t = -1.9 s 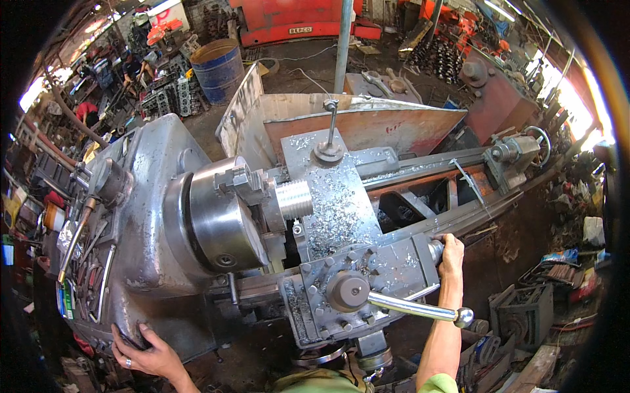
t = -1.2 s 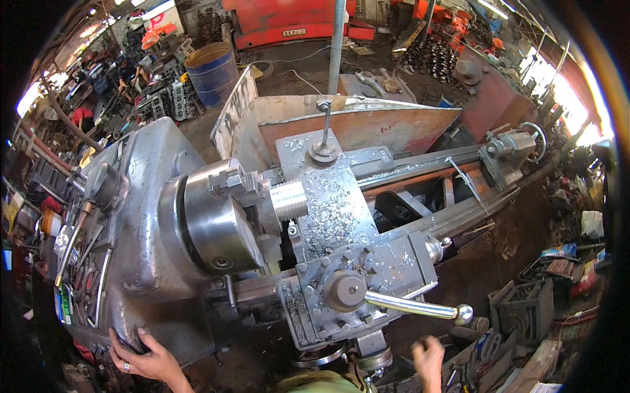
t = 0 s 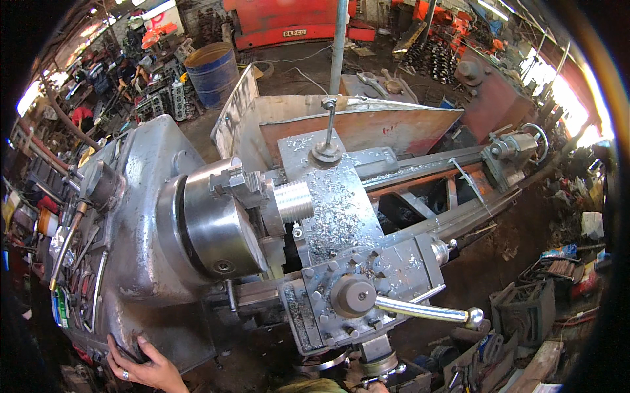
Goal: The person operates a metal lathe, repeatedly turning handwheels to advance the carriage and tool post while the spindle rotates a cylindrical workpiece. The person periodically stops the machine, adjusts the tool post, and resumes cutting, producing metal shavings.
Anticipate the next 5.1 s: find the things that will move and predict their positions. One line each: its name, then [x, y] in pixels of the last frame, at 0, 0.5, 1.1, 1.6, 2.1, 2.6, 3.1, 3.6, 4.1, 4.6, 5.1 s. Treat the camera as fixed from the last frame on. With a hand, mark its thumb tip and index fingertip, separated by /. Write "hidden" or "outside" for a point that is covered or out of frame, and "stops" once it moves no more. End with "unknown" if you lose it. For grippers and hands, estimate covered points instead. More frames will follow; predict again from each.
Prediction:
chrome cross-slide ball crank with dial: [381, 374] [382, 373] [384, 370] [388, 358] [386, 361] [389, 354] [385, 366] [382, 362] [378, 371] stops
left hand: [132, 339]/[106, 337] [135, 340]/[109, 338] [135, 340]/[111, 337] [215, 371]/[201, 359] [308, 359]/[297, 354] [306, 356]/[298, 352] [306, 356]/[298, 352] [303, 359]/[294, 353] [269, 374]/[263, 373] outside outside
right hand: [354, 391]/[359, 390] outside/[357, 387] [397, 381]/[397, 380] [363, 377]/[370, 375] [362, 384]/[367, 380] [383, 365]/[389, 362] [373, 380]/[408, 349] [369, 373]/[402, 344] [440, 274]/[454, 257] [443, 236]/[438, 224] [435, 248]/[433, 226]

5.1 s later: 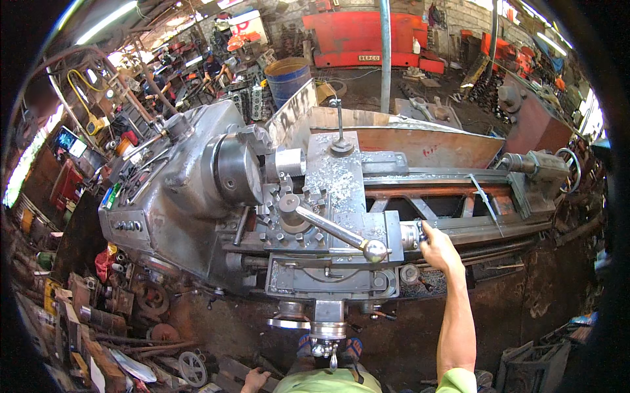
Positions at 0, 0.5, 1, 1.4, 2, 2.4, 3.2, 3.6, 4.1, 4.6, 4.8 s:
chrome cross-slide ball crank with dial: [327, 346] [327, 346] [327, 346] [327, 346] [327, 346] [327, 346] [337, 355] [336, 360] [331, 352] stops
left hand: [270, 373]/[257, 371] [269, 381]/[265, 379] [270, 381]/[259, 379] [272, 381]/[264, 379] [270, 380]/[265, 380] [251, 355]/[246, 353] [150, 230]/[140, 221] stops
right hand: [419, 240]/[422, 220] [424, 243]/[419, 229] [418, 253]/[432, 225] [422, 241]/[432, 217] [423, 245]/[430, 213] [374, 340]/[386, 326] [333, 360]/[349, 358] [335, 363]/[351, 361] [344, 356]/[330, 368] [345, 355]/[331, 366] [345, 353]/[328, 362]

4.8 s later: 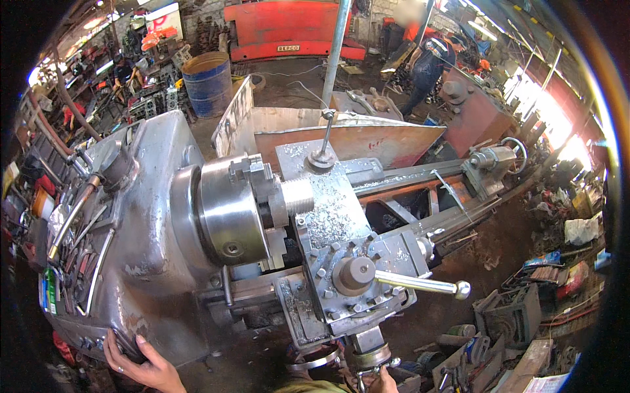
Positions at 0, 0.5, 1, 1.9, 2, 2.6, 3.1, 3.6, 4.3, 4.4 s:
left hand: [131, 338]/[108, 332] [134, 341]/[114, 332] [133, 336]/[114, 328] [113, 305]/[90, 302] [112, 304]/[88, 302] [112, 302]/[87, 303] [112, 303]/[87, 304] [126, 315]/[98, 317] [132, 326]/[103, 326] [133, 327]/[104, 326]
right hand: [383, 362]/[373, 376] [385, 359]/[371, 362] [385, 356]/[370, 361] [381, 363]/[371, 361] [382, 362]/[373, 359] [361, 378]/[352, 370] [374, 378]/[371, 383] [417, 297]/[420, 296] [401, 336]/[410, 326] [400, 343]/[406, 334]

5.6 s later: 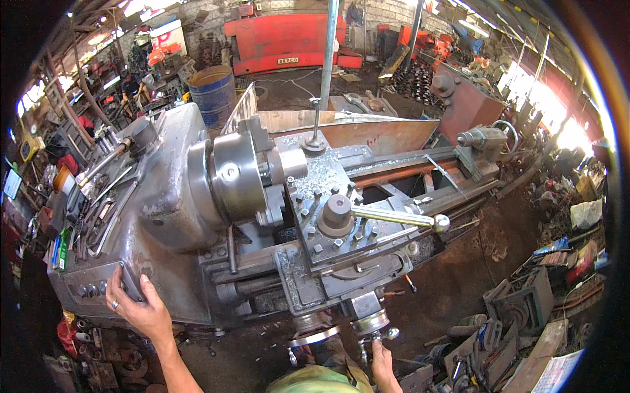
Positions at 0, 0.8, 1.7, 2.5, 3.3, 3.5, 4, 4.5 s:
left hand: [138, 279]/[116, 269] [138, 275]/[115, 267] [356, 333]/[353, 325] [360, 330]/[357, 323] [353, 336]/[349, 328] [359, 331]/[358, 326] [357, 331]/[356, 326] [286, 335]/[277, 316]
right hand: [374, 340]/[367, 345] [357, 354]/[351, 358] [357, 356]/[380, 325] [371, 352]/[369, 338] [375, 349]/[374, 338] [380, 348]/[372, 338] [377, 348]/[372, 341] [351, 357]/[353, 354]

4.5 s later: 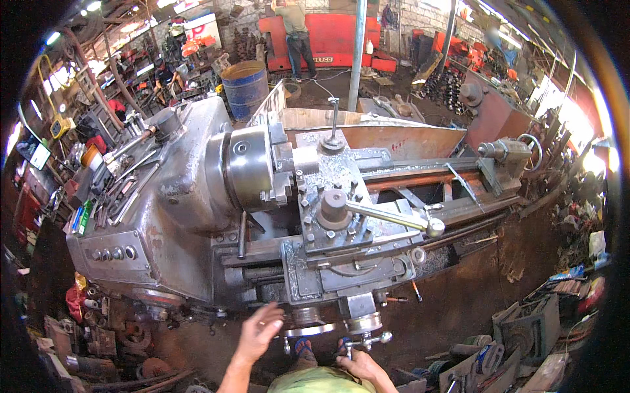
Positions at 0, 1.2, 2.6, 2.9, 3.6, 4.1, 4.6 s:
left hand: [279, 322]/[274, 303] [142, 251]/[123, 240] [147, 249]/[131, 237] [148, 248]/[133, 237] [325, 330]/[321, 319] [349, 330]/[349, 323] [319, 333]/[320, 324]
right hand: [342, 356]/[346, 354] [367, 348]/[375, 333] [385, 347]/[388, 345] [356, 359]/[360, 358] [369, 350]/[368, 339] [366, 350]/[366, 338] [343, 355]/[345, 359]

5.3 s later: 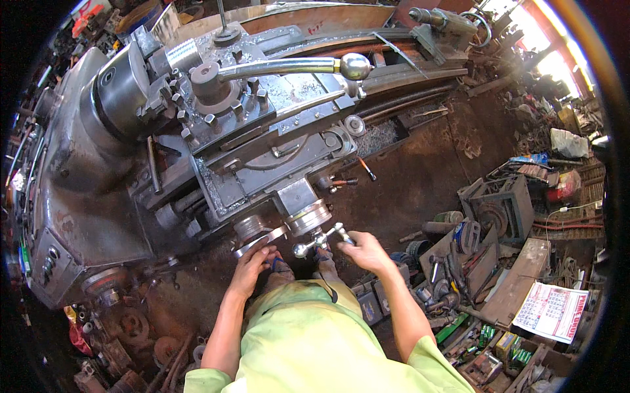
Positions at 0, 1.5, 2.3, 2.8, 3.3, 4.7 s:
orange lever with black tip: [367, 169] [367, 169] [367, 169] [367, 169] [367, 169] [371, 137]
left hand: [265, 249]/[268, 239] [302, 229]/[303, 220] [305, 228]/[303, 220] [308, 226]/[302, 219] [289, 237]/[286, 230] [257, 320]/[250, 323]
right hand: [332, 251]/[335, 253] [319, 236]/[312, 214] [320, 235]/[312, 213] [320, 235]/[311, 216] [337, 213]/[329, 205] [363, 138]/[365, 136]

